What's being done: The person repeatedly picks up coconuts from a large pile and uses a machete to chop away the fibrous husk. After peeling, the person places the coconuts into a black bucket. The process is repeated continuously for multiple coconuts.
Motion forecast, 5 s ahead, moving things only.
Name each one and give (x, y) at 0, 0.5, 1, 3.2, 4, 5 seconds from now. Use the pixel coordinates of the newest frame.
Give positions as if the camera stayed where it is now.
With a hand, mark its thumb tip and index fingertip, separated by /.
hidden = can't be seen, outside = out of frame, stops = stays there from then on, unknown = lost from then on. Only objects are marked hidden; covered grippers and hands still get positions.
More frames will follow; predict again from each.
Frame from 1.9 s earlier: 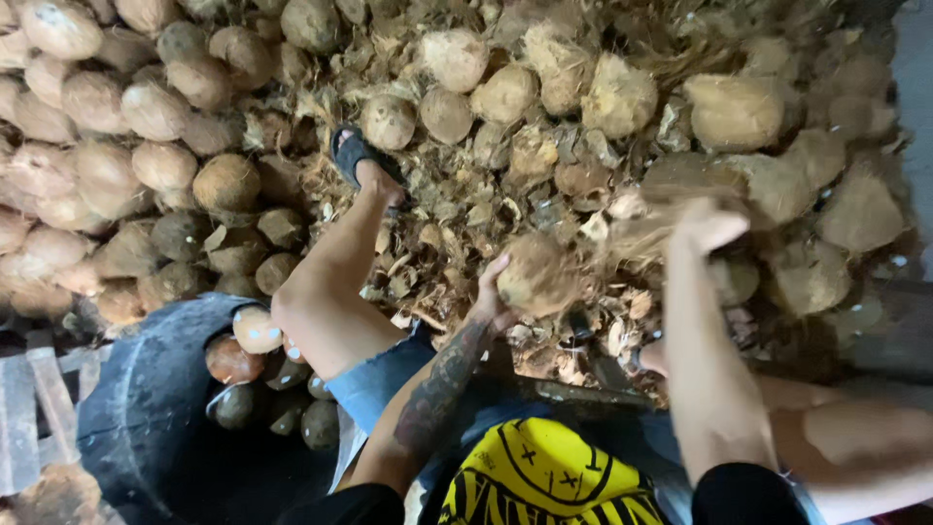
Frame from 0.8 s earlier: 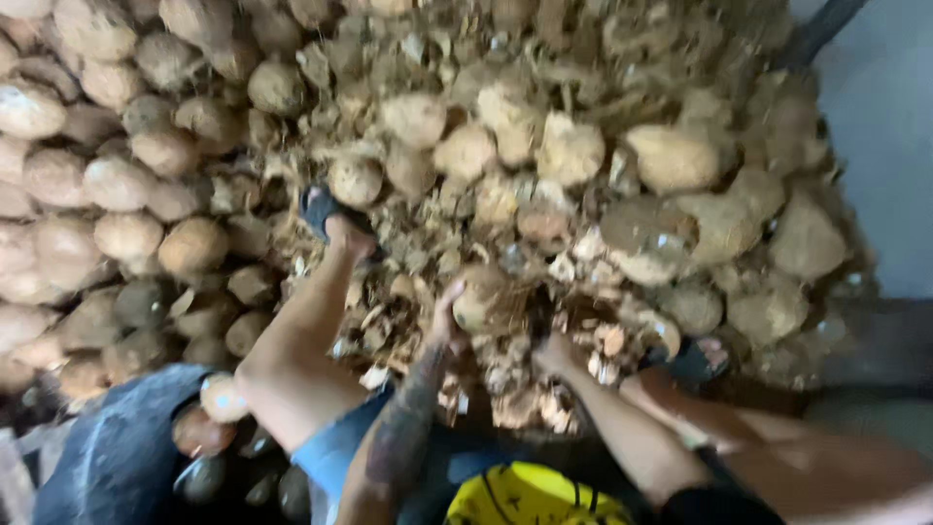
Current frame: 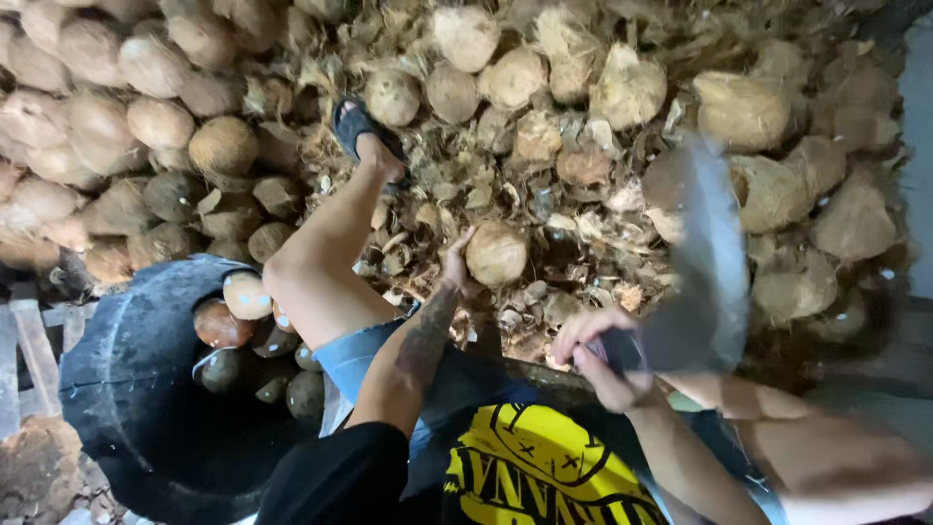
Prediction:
curved machete with dark handle: (703, 277) (585, 302) (558, 280) (557, 329) (628, 297) (575, 291)
right hand: (573, 350)/(576, 348) (546, 374)/(555, 396) (545, 353)/(557, 381) (533, 357)/(552, 358) (580, 351)/(580, 361) (564, 351)/(572, 370)

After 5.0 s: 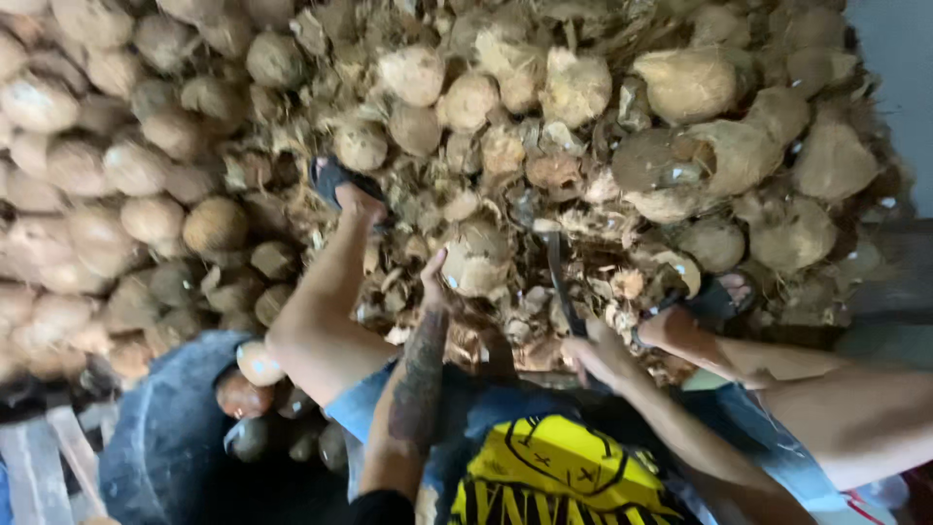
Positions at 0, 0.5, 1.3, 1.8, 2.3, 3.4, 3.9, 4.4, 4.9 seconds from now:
curved machete with dark handle: (560, 284) (567, 321) (668, 268) (566, 281) (552, 263) (564, 272) (554, 287) (564, 313) (560, 333)
right hand: (561, 345)/(572, 362) (553, 365)/(565, 387) (549, 344)/(556, 332) (546, 345)/(561, 367) (564, 345)/(572, 351) (555, 328)/(571, 361) (557, 345)/(569, 365) (541, 351)/(561, 351) (542, 348)/(560, 368)

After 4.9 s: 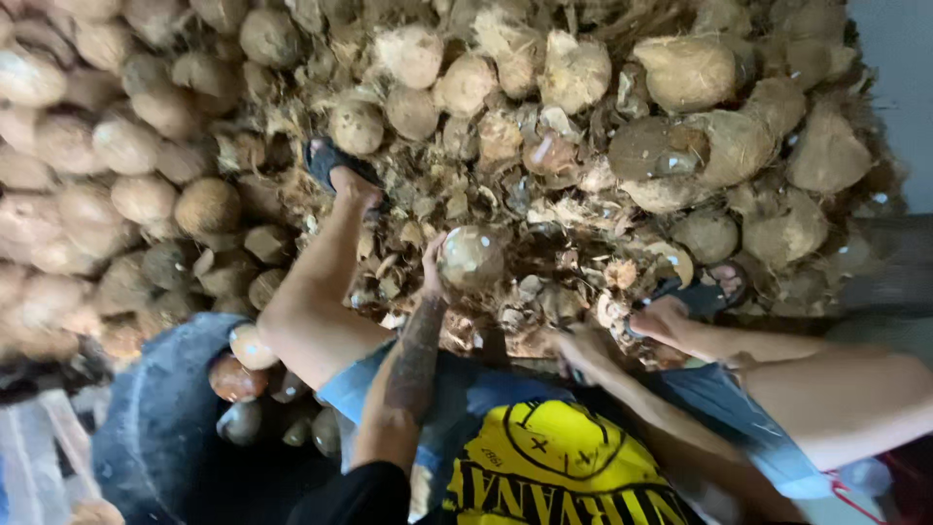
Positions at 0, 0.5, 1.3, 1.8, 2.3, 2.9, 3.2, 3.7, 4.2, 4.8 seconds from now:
brown coconut with chipped white patches: (472, 258) (474, 258) (464, 238) (469, 240) (474, 239) (468, 241) (481, 256) (479, 239) stops
curved machete with dark handle: (555, 321) (521, 284) (533, 252) (534, 302) (536, 259) (504, 261) (574, 265) (554, 278) (511, 273) (528, 301)
left hand: (444, 233)/(461, 236) (468, 236)/(474, 249) (427, 226)/(454, 224) (440, 231)/(461, 223) (455, 223)/(462, 217) (447, 230)/(470, 231) (454, 233)/(477, 236) (435, 229)/(476, 226) (462, 225)/(475, 222) (446, 224)/(466, 221)
right hand: (537, 336)/(555, 356) (546, 343)/(559, 350) (537, 332)/(544, 332) (520, 337)/(534, 346) (582, 349)/(576, 350) (538, 321)/(545, 288) (548, 327)/(552, 320) (546, 333)/(550, 351) (533, 328)/(541, 319) (531, 336)/(544, 349)

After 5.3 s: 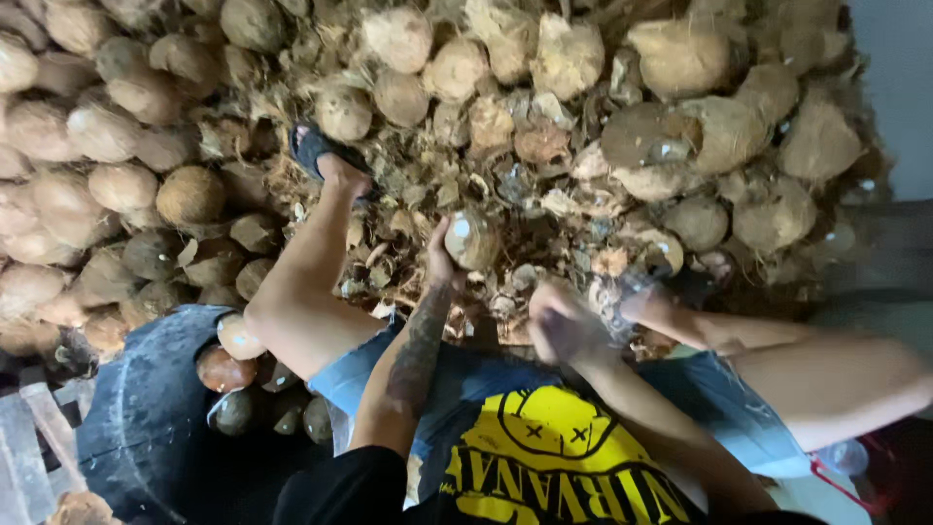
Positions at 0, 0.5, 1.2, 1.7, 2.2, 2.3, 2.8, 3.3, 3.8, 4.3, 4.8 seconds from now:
curved machete with dark handle: (598, 314) (658, 355) (630, 220) (563, 264) (550, 304) (573, 275) (550, 311) (758, 283) (559, 262) (529, 260) (549, 303)
left hand: (445, 221)/(468, 222) (451, 228)/(475, 235) (443, 226)/(468, 223) (446, 235)/(471, 230) (425, 222)/(457, 213) (418, 221)/(456, 212) (433, 222)/(465, 220) (433, 217)/(469, 221) (435, 218)/(460, 216) (439, 220)/(461, 219) (440, 227)/(467, 224)
right hand: (539, 343)/(542, 353) (544, 334)/(543, 342) (532, 345)/(537, 346) (546, 323)/(551, 351) (535, 333)/(542, 345) (555, 316)/(557, 337) (532, 338)/(542, 361) (590, 342)/(604, 349) (549, 319)/(558, 330) (536, 331)/(551, 339) (533, 329)/(537, 343)

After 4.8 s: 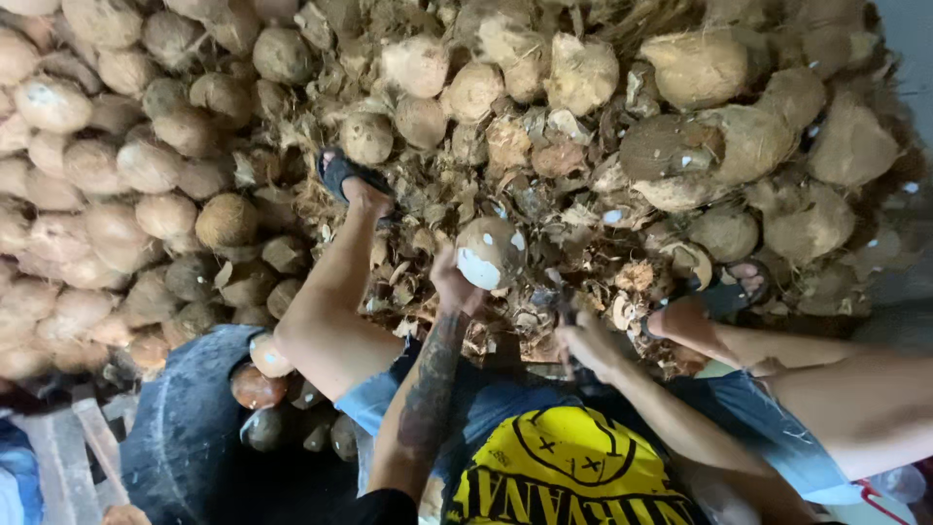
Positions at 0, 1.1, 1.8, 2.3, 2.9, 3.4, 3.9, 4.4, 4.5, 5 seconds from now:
brown coconut with chipped white patches: (490, 254) (492, 264) (498, 273) (495, 268) (487, 261) (487, 256) (479, 254) (468, 252) (466, 252) (243, 281)
curved machete with dark handle: (566, 314) (547, 287) (556, 280) (519, 312) (567, 301) (568, 269) (559, 267) (538, 261) stops
left hand: (454, 240)/(481, 236) (468, 234)/(492, 239) (466, 241)/(495, 243) (467, 246)/(490, 246) (454, 241)/(481, 240) (455, 235)/(487, 237) (447, 235)/(482, 237) (437, 230)/(467, 233) (432, 230)/(462, 229) (205, 292)/(247, 242)
right hand: (549, 341)/(554, 354) (551, 347)/(557, 324) (551, 353)/(563, 319) (557, 363)/(559, 350) (565, 342)/(573, 347) (563, 333)/(569, 328) (563, 325)/(580, 314) (549, 296)/(562, 275) (525, 277)/(533, 264) (315, 268)/(312, 225)

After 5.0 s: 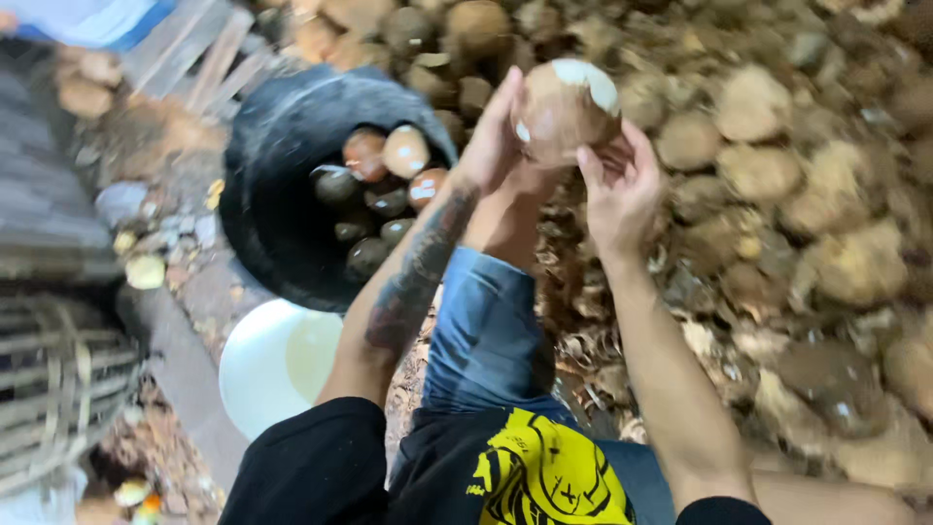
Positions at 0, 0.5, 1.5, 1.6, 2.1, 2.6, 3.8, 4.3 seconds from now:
brown coconut with chipped white patches: (566, 111) (355, 171) (383, 209) (394, 205) hidden hidden hidden hidden
curved machete with dark handle: (641, 335) (641, 335) (641, 335) (641, 335) (641, 335) (632, 351) outside outside
left hand: (516, 79)/(575, 83) (326, 156)/(361, 173) (336, 183)/(375, 198) (338, 138)/(375, 155) (678, 69)/(677, 117) (608, 224)/(604, 211) (689, 311)/(677, 264) (676, 296)/(676, 268)
right hand: (585, 159)/(621, 130) (371, 175)/(383, 164) (385, 192)/(401, 192) (395, 146)/(395, 143) (686, 315)/(675, 325) (622, 410)/(625, 413) outside outside

